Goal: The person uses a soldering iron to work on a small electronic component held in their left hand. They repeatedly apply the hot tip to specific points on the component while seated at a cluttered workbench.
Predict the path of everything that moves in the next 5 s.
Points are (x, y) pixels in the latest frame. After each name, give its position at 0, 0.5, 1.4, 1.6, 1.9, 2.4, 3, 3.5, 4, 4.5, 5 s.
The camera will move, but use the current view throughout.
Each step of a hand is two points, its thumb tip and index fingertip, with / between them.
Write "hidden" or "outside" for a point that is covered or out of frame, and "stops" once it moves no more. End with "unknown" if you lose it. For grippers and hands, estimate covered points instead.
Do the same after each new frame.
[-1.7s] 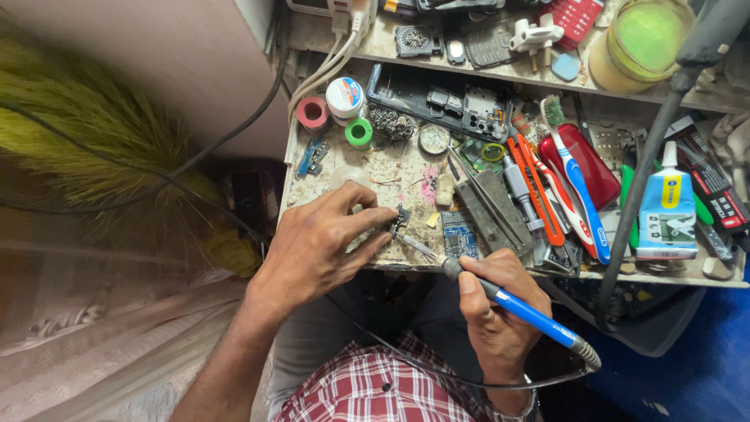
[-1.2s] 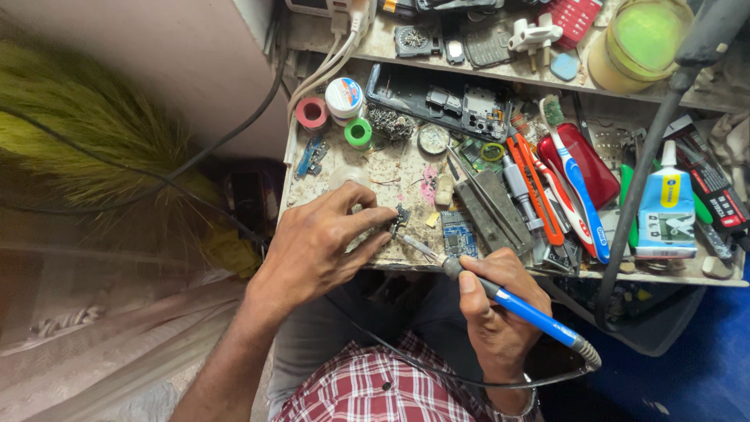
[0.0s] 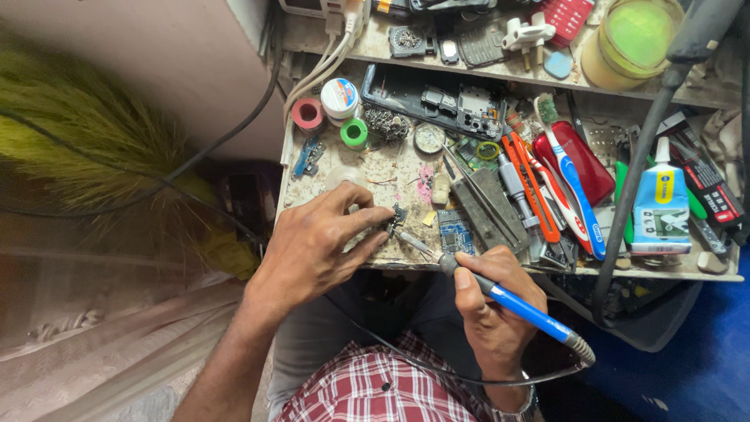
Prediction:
blue soldering iron: (495, 292) (494, 291) (495, 290) (498, 290) (497, 289) (497, 288) (500, 289) (499, 288) (509, 292) (514, 295) (517, 297)
right hand: (459, 268)/(464, 254) (458, 268)/(464, 254) (457, 266)/(463, 252) (461, 265)/(464, 253) (460, 266)/(465, 253) (462, 266)/(466, 253) (462, 266)/(467, 253) (463, 265)/(467, 252) (476, 269)/(477, 256) (483, 273)/(484, 258) (488, 274)/(488, 260)

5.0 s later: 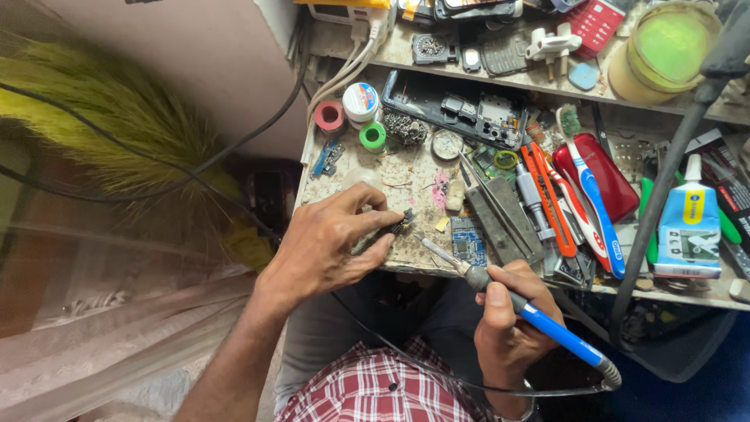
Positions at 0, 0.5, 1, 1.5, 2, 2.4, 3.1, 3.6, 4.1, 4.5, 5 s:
blue soldering iron: (521, 308) (521, 309) (518, 310) (498, 308) (440, 257) stops
small dark circuit board: (404, 219) (404, 223) (405, 237) (405, 236) (401, 234) (400, 232) (401, 230) stops
left hand: (388, 241)/(398, 217) (382, 240)/(398, 218) (386, 239)/(388, 222) (389, 239)/(387, 223) (388, 241)/(385, 223) (382, 241)/(380, 224) (384, 238)/(380, 222) (384, 238)/(380, 222) (384, 238)/(381, 220) (385, 240)/(382, 224) (387, 246)/(383, 230)
right hand: (493, 283)/(495, 269) (495, 289)/(497, 273) (496, 295)/(503, 271) (468, 280)/(490, 259) (420, 245)/(416, 237) stops

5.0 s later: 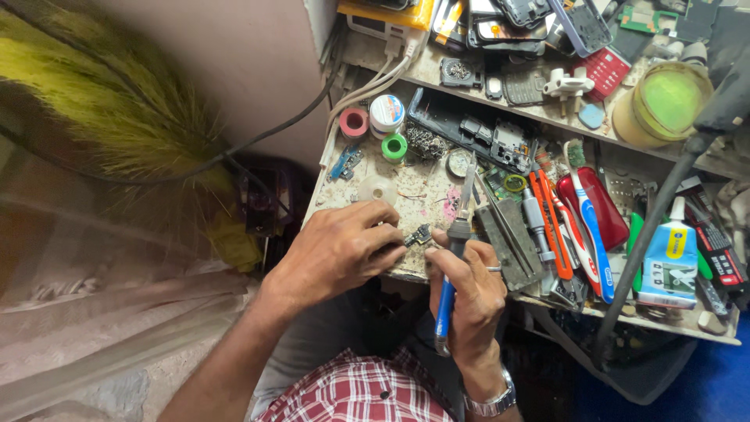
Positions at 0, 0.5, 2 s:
blue soldering iron: (454, 263) (479, 283) (496, 268)
left hand: (400, 254)/(398, 238) (278, 240)/(264, 244) (249, 204)/(244, 187)
right hand: (430, 253)/(435, 249) (459, 266)/(468, 270) (461, 263)/(478, 267)

